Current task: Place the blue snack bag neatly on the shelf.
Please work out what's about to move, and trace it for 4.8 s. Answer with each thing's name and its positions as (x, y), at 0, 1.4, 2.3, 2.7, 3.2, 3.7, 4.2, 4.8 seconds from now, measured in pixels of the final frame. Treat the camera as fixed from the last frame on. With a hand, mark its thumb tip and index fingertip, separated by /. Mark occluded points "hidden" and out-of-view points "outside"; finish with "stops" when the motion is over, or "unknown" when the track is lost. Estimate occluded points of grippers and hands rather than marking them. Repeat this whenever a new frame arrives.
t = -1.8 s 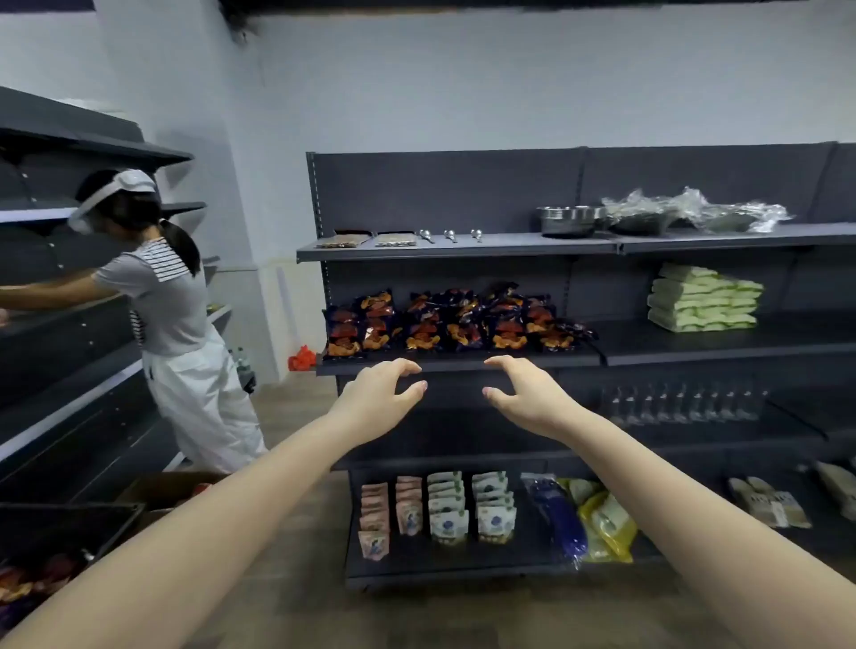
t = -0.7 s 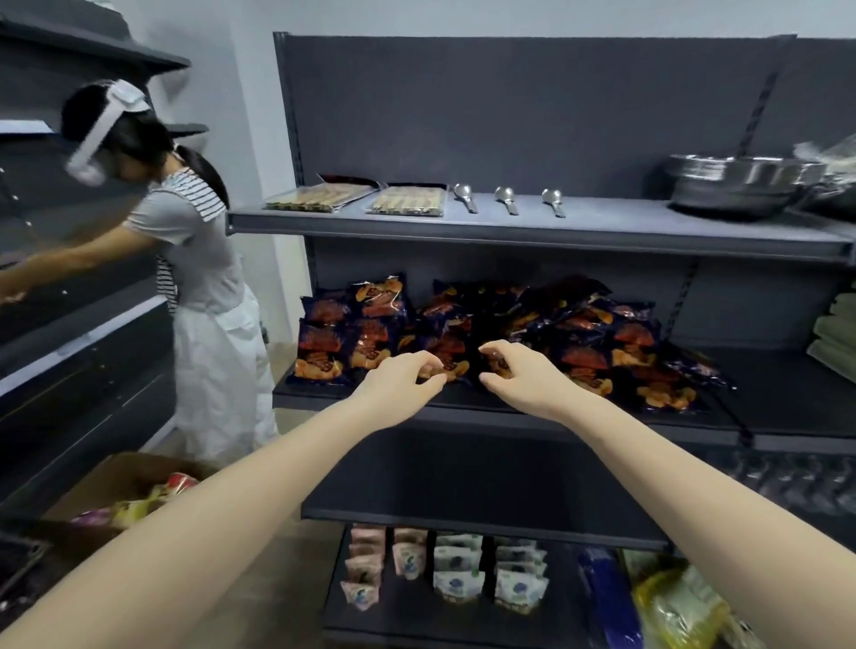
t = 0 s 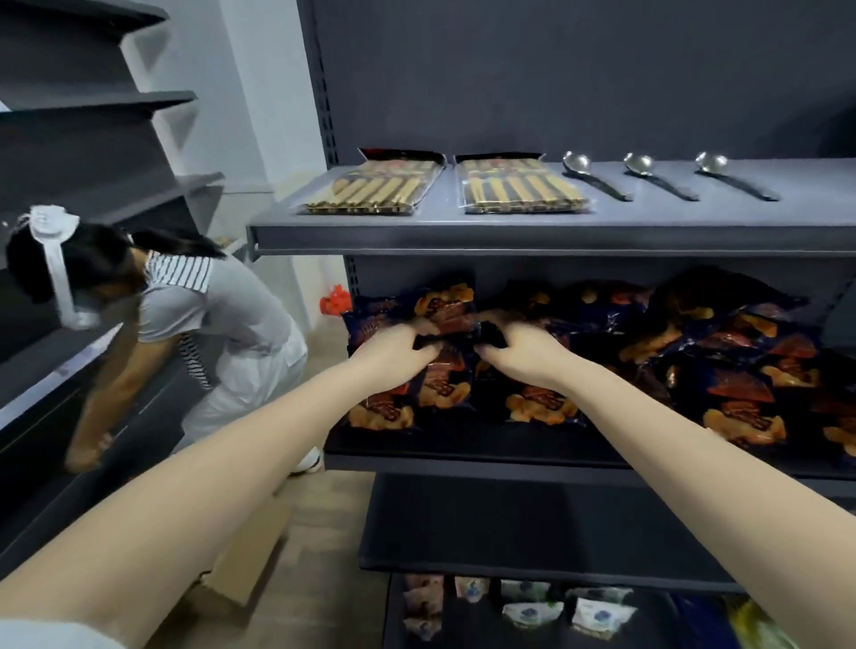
blue snack bag: (383, 405) (372, 393) (366, 393) (367, 394) (341, 382) (369, 364) (374, 360) (350, 345)
left hand: (439, 343)/(439, 329) (374, 375)/(350, 352) (372, 382)/(370, 372) (380, 387)/(368, 375) (353, 376)/(341, 374) (376, 360)/(365, 358) (379, 358)/(341, 348) (407, 346)/(389, 325)
right hand: (477, 343)/(475, 328) (379, 389)/(384, 349) (392, 395)/(406, 372) (398, 397)/(409, 377) (373, 385)/(384, 366) (395, 362)/(405, 351) (404, 362)/(428, 354) (460, 350)/(465, 332)

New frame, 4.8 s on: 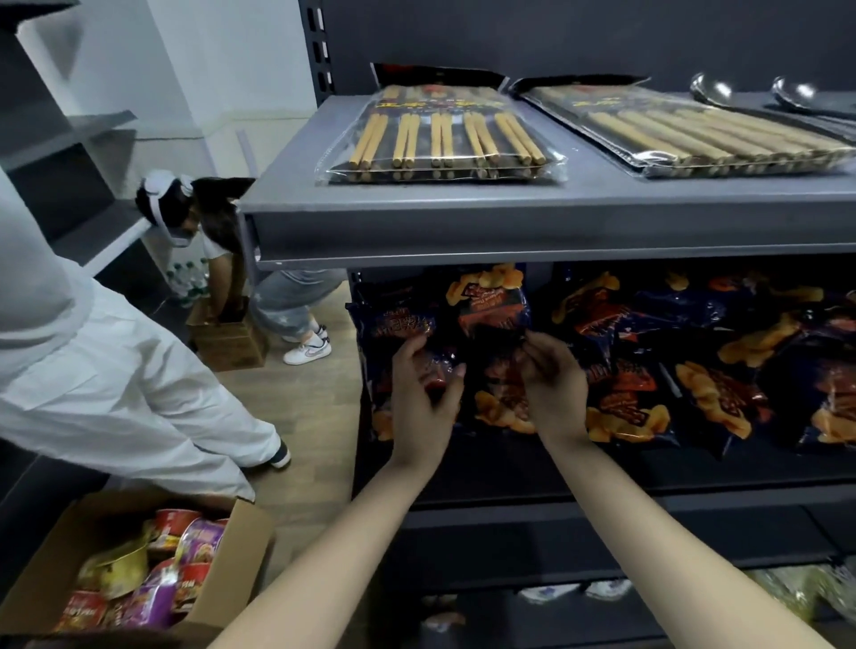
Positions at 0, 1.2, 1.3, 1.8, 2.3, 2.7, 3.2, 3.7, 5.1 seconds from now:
blue snack bag: (405, 391) (433, 397) stops
blue snack bag: (506, 391) (554, 369) (564, 365) (589, 368) (509, 376) (423, 394) (419, 433) (425, 434) (426, 407)
left hand: (461, 367)/(429, 335) (556, 408)/(506, 338) (567, 398)/(512, 331) (545, 345)/(509, 305) (479, 353)/(479, 339) (392, 370)/(395, 363) (390, 416)/(386, 411) (393, 415)/(375, 399) (402, 397)/(378, 367)
right hand: (522, 361)/(524, 335) (557, 408)/(564, 368) (562, 396)/(581, 359) (601, 377)/(639, 338) (528, 370)/(540, 339) (446, 380)/(453, 347) (437, 416)/(453, 384) (444, 419)/(453, 393) (438, 399)/(455, 361)

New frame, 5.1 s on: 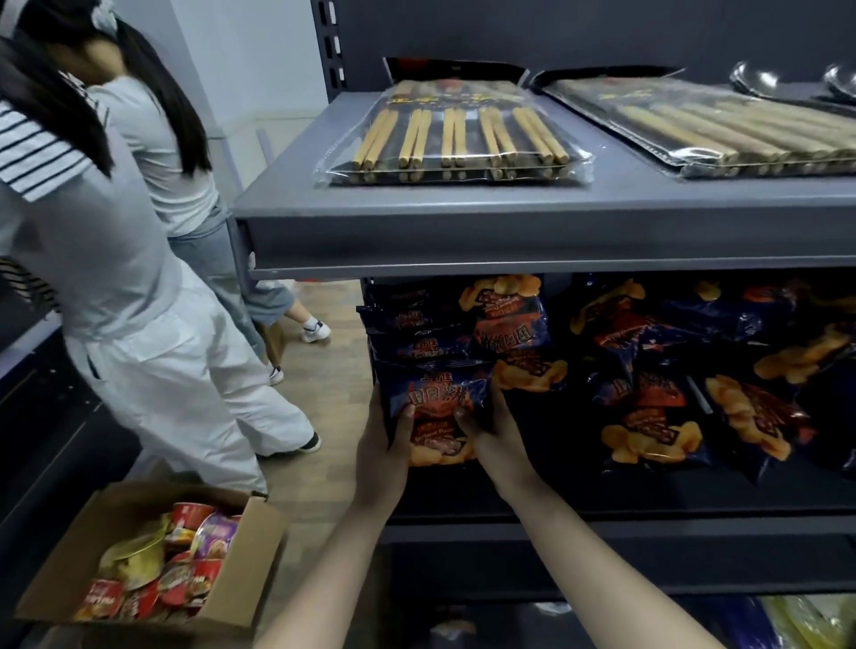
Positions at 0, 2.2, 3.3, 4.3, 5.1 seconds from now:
blue snack bag: (437, 416) (446, 451) stops
blue snack bag: (506, 312) (535, 280) (582, 388) (546, 430) (545, 439)
blue snack bag: (528, 371) (528, 371) (528, 371) (528, 371) (524, 352)
left hand: (412, 404)/(388, 372) (530, 240)/(529, 245) (564, 364)/(566, 348) (532, 374)/(532, 360) (527, 325)/(521, 296)
right hand: (450, 406)/(468, 368) (574, 350)/(593, 322) (610, 398)/(613, 375) (575, 440)/(599, 384) (534, 323)/(541, 289)

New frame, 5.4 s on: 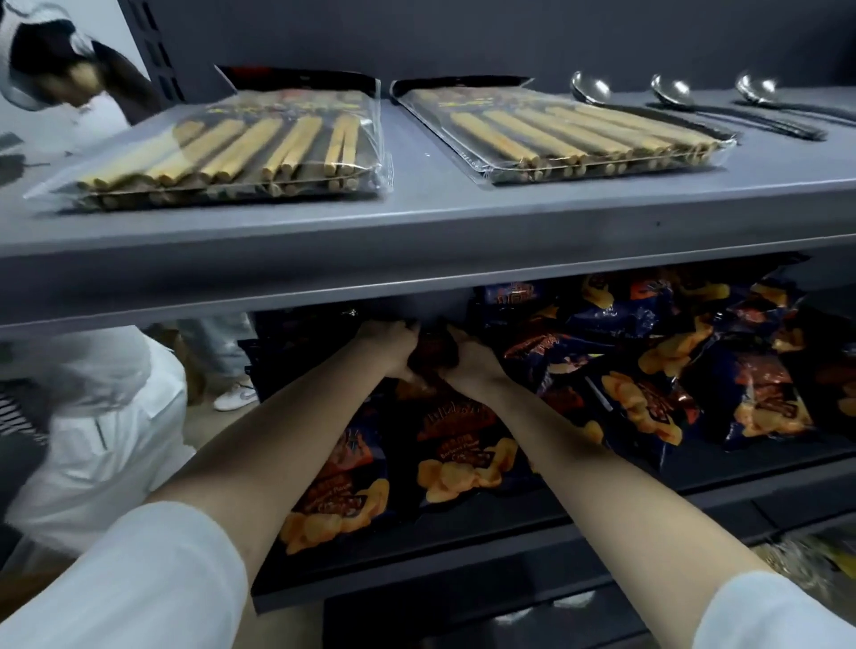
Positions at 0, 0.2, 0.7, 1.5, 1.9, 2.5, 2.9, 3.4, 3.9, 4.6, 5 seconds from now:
blue snack bag: (428, 364) (429, 364) (435, 337) (457, 375) (476, 412) (459, 389) (447, 337) (438, 334) (429, 326) (424, 302) (424, 302)
left hand: (428, 390)/(413, 325) (428, 391)/(413, 338) (438, 346)/(434, 295) (435, 319)/(426, 305) (446, 362)/(447, 346) (430, 342)/(430, 323) (418, 299)/(411, 285) (408, 303)/(392, 289) (491, 438)/(467, 394) (477, 489)/(483, 426) (471, 489)/(453, 420)
right hand: (434, 362)/(447, 320) (427, 362)/(451, 322) (456, 331)/(480, 292) (487, 351)/(518, 300) (492, 370)/(495, 341) (475, 350)/(478, 330) (459, 309)/(466, 289) (461, 313)/(464, 300) (484, 293)/(473, 298) (462, 353)/(451, 332) (490, 508)/(475, 460)

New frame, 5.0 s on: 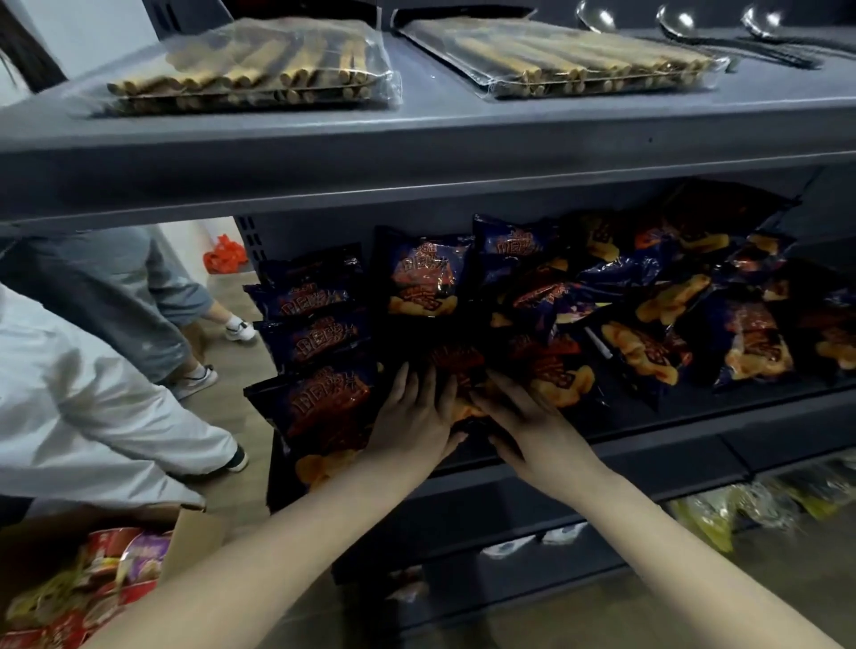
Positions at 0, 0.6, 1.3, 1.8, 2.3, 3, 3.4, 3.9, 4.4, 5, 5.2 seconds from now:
blue snack bag: (322, 416) (322, 416) (322, 416) (322, 416) (322, 416) (333, 425) (343, 418) (345, 424) stops
blue snack bag: (457, 383) (450, 375) (432, 297) (433, 300) (422, 311) stops
blue snack bag: (555, 302) (555, 302) (555, 302) (555, 302) (555, 302) (555, 302) (555, 302) (555, 302) (630, 307) (653, 305) (674, 307)
left hand: (469, 420)/(453, 359) (465, 423)/(449, 357) (439, 357)/(439, 307) (450, 359)/(437, 316) (442, 368)/(433, 319) (350, 493)/(348, 398) (360, 478)/(359, 381) (544, 422)/(542, 333) (578, 350)/(586, 288) (565, 344)/(591, 290) (548, 335)/(568, 282)
right hand: (487, 437)/(473, 396) (456, 374)/(462, 325) (449, 315)/(473, 267) (441, 328)/(456, 270) (458, 343)/(439, 289) (368, 457)/(354, 397) (373, 454)/(369, 394) (582, 424)/(599, 377) (602, 378)/(612, 320) (599, 378)/(598, 322) (622, 371)/(609, 332)

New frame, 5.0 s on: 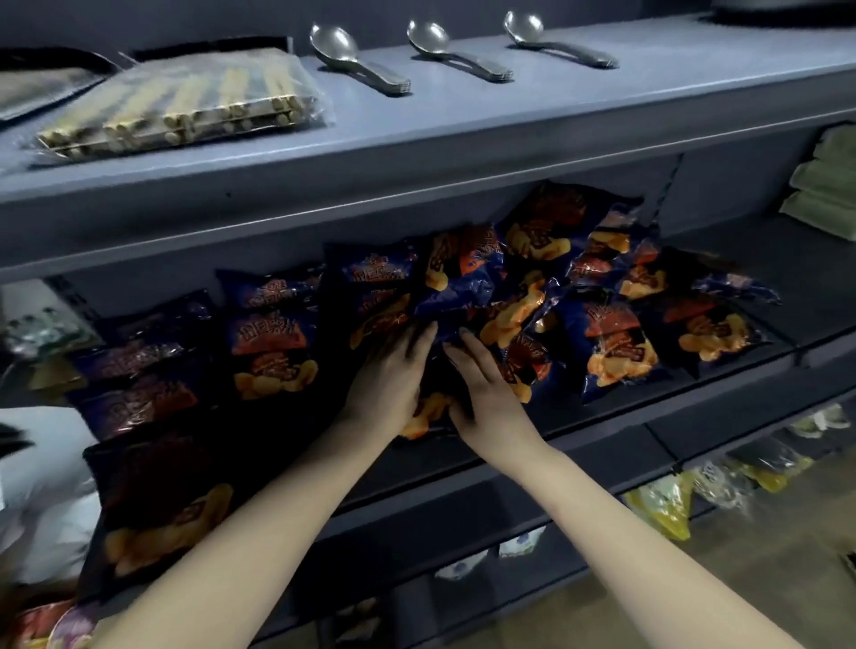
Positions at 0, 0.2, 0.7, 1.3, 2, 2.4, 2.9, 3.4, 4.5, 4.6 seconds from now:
blue snack bag: (435, 335) (418, 338) (320, 412) (289, 380) (296, 459) (322, 445) (311, 450) (303, 366) (262, 388) (266, 389)
left hand: (417, 369)/(430, 310) (386, 366)/(392, 308) (301, 455)/(275, 405) (246, 466)/(229, 431) (286, 452)/(273, 429) (306, 460)/(268, 403) (309, 495)/(276, 424) (221, 490)/(112, 436) (162, 479)/(93, 423) (160, 478)/(90, 425)
right hand: (451, 401)/(441, 343) (465, 393)/(444, 355) (359, 406)/(343, 353) (315, 409)/(308, 370) (312, 466)/(307, 402) (338, 471)/(324, 431) (300, 454)/(315, 402) (306, 364)/(328, 323) (248, 431)/(244, 391) (190, 493)/(217, 422)

